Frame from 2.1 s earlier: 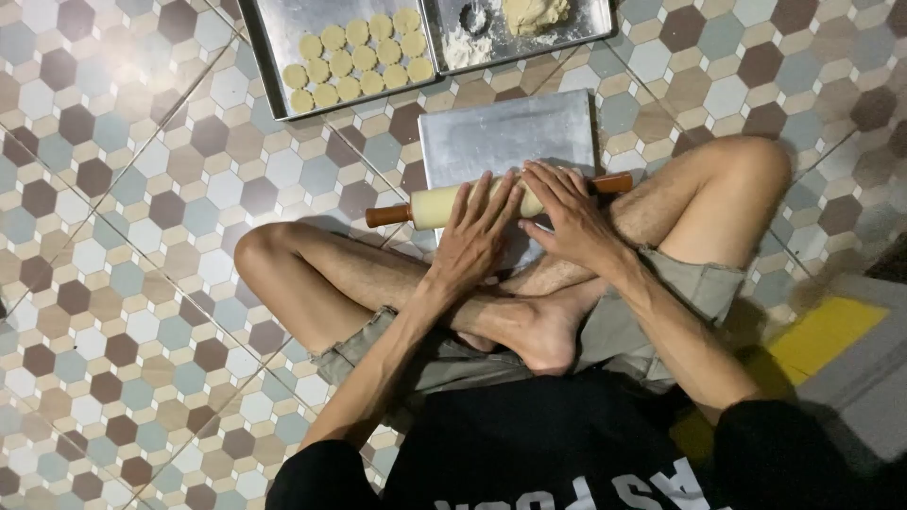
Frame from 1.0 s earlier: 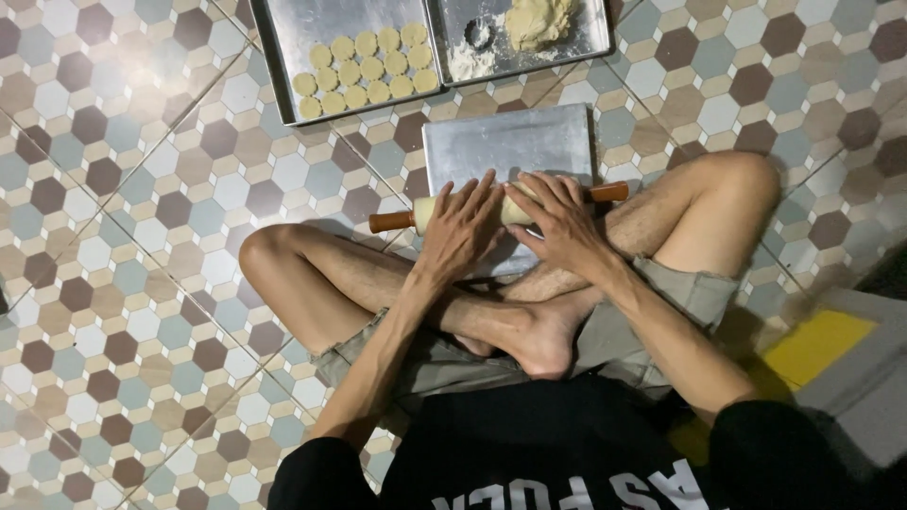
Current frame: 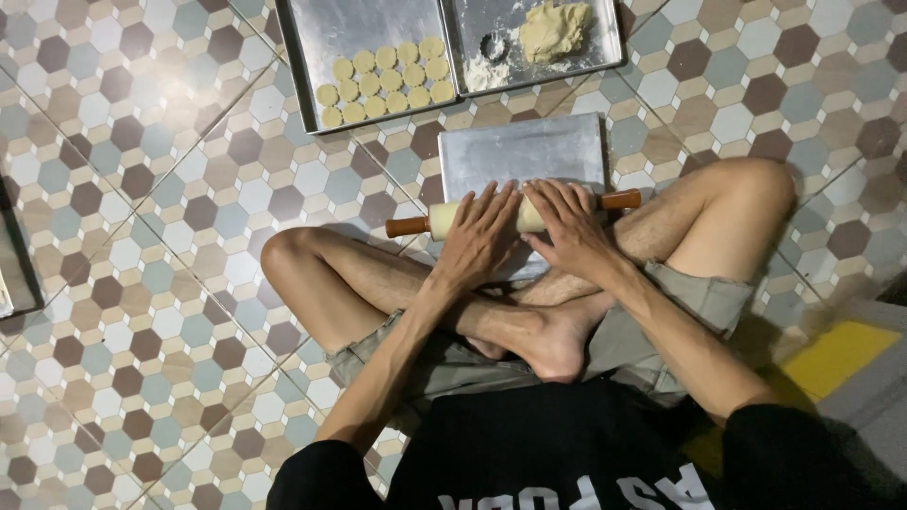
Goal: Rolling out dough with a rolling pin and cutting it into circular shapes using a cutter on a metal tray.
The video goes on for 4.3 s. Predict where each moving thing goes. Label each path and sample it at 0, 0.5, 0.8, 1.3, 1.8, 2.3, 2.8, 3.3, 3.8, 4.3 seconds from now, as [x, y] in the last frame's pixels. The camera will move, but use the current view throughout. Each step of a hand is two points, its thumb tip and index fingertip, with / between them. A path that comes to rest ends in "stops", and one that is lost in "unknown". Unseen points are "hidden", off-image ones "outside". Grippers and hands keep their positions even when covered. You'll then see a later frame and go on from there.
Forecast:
cream rolling pin with wooden handles: [513, 214] [494, 207] [497, 208] [497, 211] [509, 187] [505, 189] [503, 183] [505, 182] [504, 194] [504, 194]
flat sheet of dough: hidden [530, 203] [535, 201] [528, 206] [511, 188] [506, 191] [502, 188] [503, 179] [502, 148] [502, 133]
left hand: [514, 242]/[517, 191] [537, 214]/[524, 173] [550, 214]/[526, 176] [533, 233]/[525, 171] [474, 212]/[483, 166] [485, 211]/[488, 169] [487, 206]/[491, 172] [488, 177]/[490, 171] [504, 154]/[492, 161] [502, 131]/[491, 136]
right hand: [524, 236]/[522, 185] [562, 226]/[557, 179] [561, 225]/[557, 180] [556, 226]/[556, 182] [532, 213]/[521, 170] [527, 208]/[507, 165] [505, 213]/[506, 163] [514, 184]/[509, 167] [513, 135]/[535, 159] [521, 134]/[524, 150]

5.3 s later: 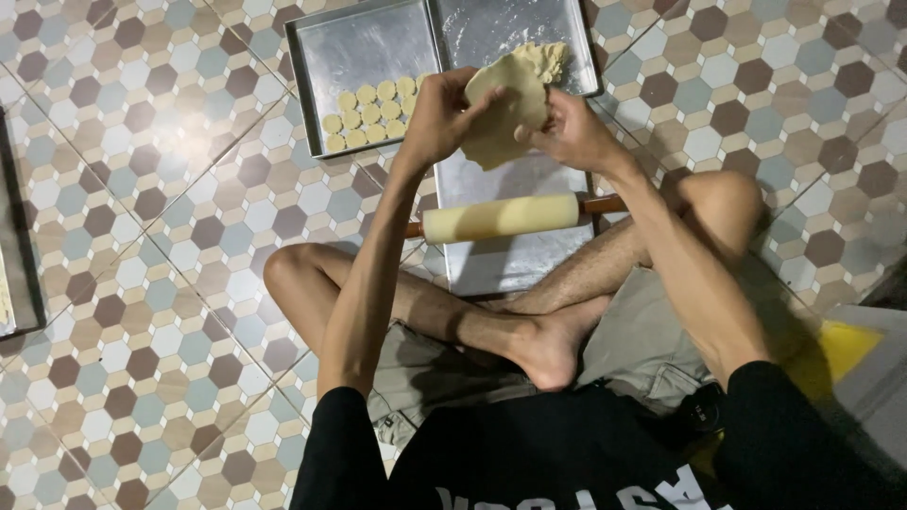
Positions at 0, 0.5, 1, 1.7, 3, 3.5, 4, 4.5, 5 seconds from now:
cream rolling pin with wooden handles: [500, 218] [504, 230] [604, 112] [645, 95] [623, 94] [619, 95] [616, 94] [603, 106] [574, 136]
flat sheet of dough: [502, 112] [473, 83] [446, 93] [528, 198] [532, 197] [533, 194] [551, 183] [529, 183] [536, 181]
left hand: [504, 96]/[503, 91] [465, 59]/[461, 57] [437, 83]/[432, 81] [521, 213]/[525, 186] [530, 172]/[517, 161] [520, 182]/[513, 174] [536, 174]/[534, 184] [498, 198]/[477, 184] [496, 193]/[487, 193]
right hand: [520, 140]/[522, 117] [520, 245]/[506, 210] [593, 138]/[625, 103] [618, 133]/[645, 103] [603, 136]/[630, 100] [600, 135]/[626, 105] [598, 136]/[627, 108] [591, 147]/[618, 114] [568, 169]/[597, 128]

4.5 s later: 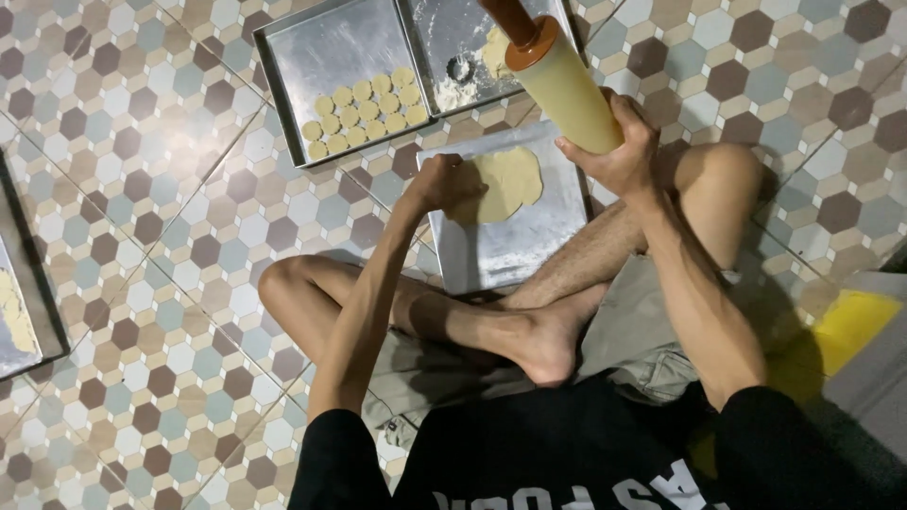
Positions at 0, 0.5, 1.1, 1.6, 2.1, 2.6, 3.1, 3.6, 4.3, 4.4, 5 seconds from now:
cream rolling pin with wooden handles: [567, 93] [543, 126] [544, 128] [544, 127] [577, 96] [538, 135] [496, 205] [487, 192] [489, 156] [490, 158] [488, 186]
flat sheet of dough: [495, 186] [496, 188] [498, 195] [493, 199] [526, 165] [504, 194] [480, 183] stops
left hand: [481, 190]/[458, 177] [475, 188]/[467, 188] [478, 204]/[455, 201] [482, 212]/[460, 213] [549, 160]/[543, 149] [485, 204]/[472, 202] [360, 210]/[356, 215] [491, 198]/[476, 180] [474, 118]/[464, 96] [475, 107]/[464, 98] [496, 187]/[473, 152]
right hand: [562, 137]/[587, 98] [542, 160]/[569, 114] [543, 164]/[567, 115] [545, 165]/[570, 116] [570, 138]/[595, 104] [542, 171]/[562, 125] [512, 222]/[498, 183] [502, 212]/[498, 173] [480, 117]/[492, 68] [481, 114]/[494, 68] [492, 191]/[498, 146]

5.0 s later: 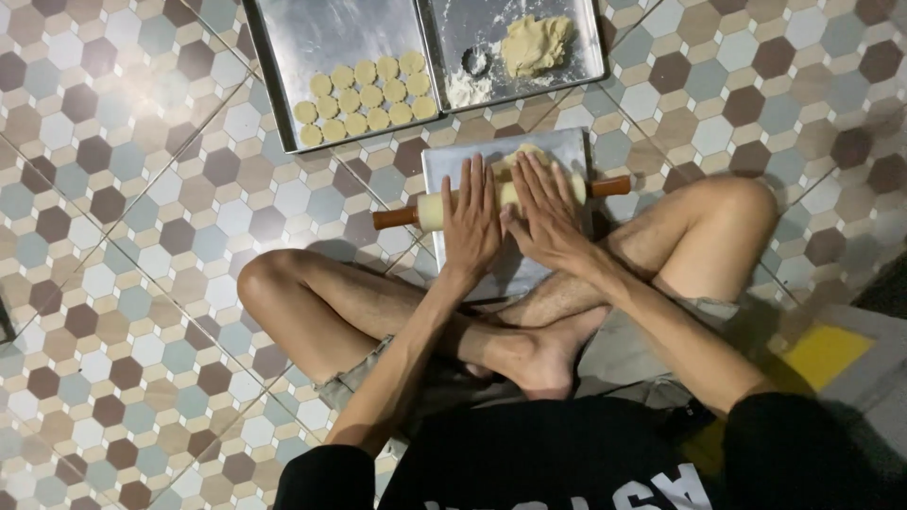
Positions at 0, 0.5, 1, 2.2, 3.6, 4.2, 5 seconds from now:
cream rolling pin with wooden handles: [502, 203] [501, 177] [498, 224] [498, 219] [499, 214] [498, 197] [500, 192]
left hand: [509, 204]/[486, 165] [493, 126]/[473, 98] [475, 254]/[457, 202] [413, 225]/[400, 193] [405, 218]/[408, 183] [409, 194]/[401, 161] [408, 195]/[405, 154]
right hand: [508, 209]/[515, 162] [497, 129]/[513, 77] [517, 243]/[525, 189] [592, 217]/[594, 203] [592, 208]/[592, 193] [575, 214]/[588, 177] [550, 224]/[579, 138]

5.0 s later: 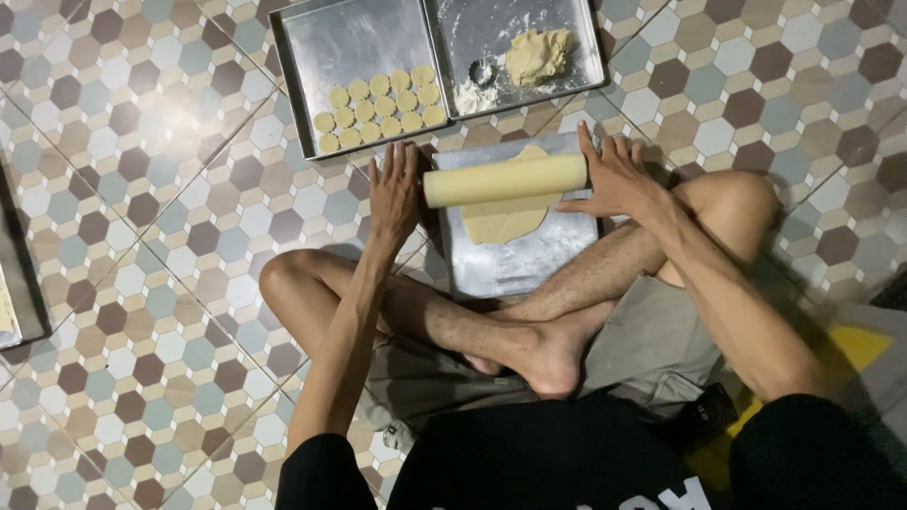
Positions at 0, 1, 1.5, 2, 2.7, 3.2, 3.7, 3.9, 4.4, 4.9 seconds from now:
cream rolling pin with wooden handles: [506, 180] [505, 199] [507, 182] [512, 216] [505, 161] [509, 201] [513, 211] [513, 213] [513, 205] [506, 183]
left hand: [418, 187]/[414, 145] [419, 211]/[410, 169] [418, 184]/[412, 139] [429, 248]/[417, 215] [426, 186]/[411, 158] [422, 218]/[414, 223] [430, 228]/[420, 227] [431, 237]/[422, 239] [437, 242]/[423, 238] [425, 212]/[412, 209]
right hand: [555, 209]/[584, 124] [563, 221]/[577, 143] [559, 202]/[576, 120] [611, 212]/[616, 197] [605, 153]/[613, 140] [610, 182]/[614, 172] [615, 195]/[620, 186] [612, 190]/[617, 182] [603, 179]/[611, 164] [597, 154]/[606, 140]

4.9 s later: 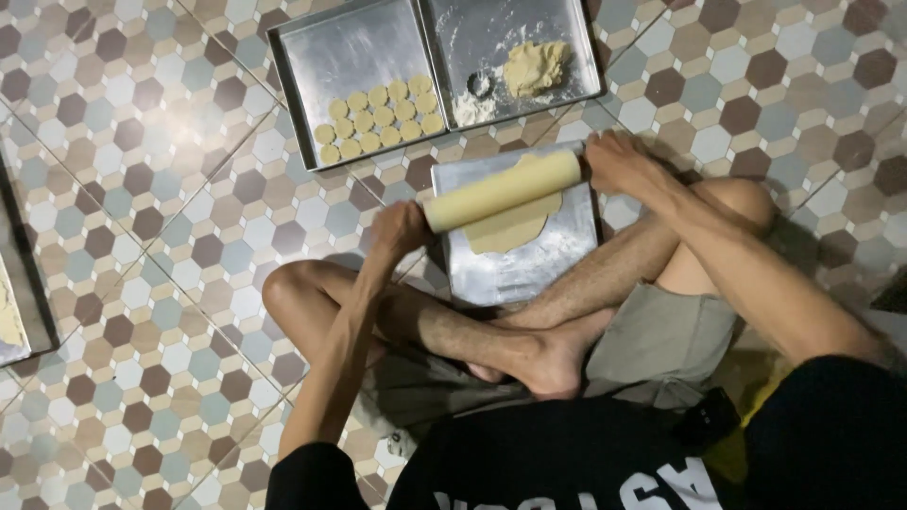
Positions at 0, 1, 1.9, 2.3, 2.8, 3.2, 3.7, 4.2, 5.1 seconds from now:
cream rolling pin with wooden handles: [503, 190] [493, 168] [489, 168] [495, 205] [494, 184] [499, 212] [482, 165] [504, 225] [502, 217]
left hand: [424, 219]/[410, 216] [410, 194]/[402, 193] [403, 183]/[400, 190] [408, 213]/[403, 221] [408, 203]/[402, 211] [416, 224]/[410, 232] [400, 197]/[391, 198] [430, 260]/[413, 252] [430, 249]/[411, 235]
right hand: [593, 160]/[602, 146] [597, 134]/[597, 148] [579, 146]/[588, 151] [592, 188]/[603, 191] [586, 154]/[592, 164] [600, 190]/[606, 195] [582, 134]/[581, 136] [602, 184]/[600, 194] [598, 185]/[602, 188]

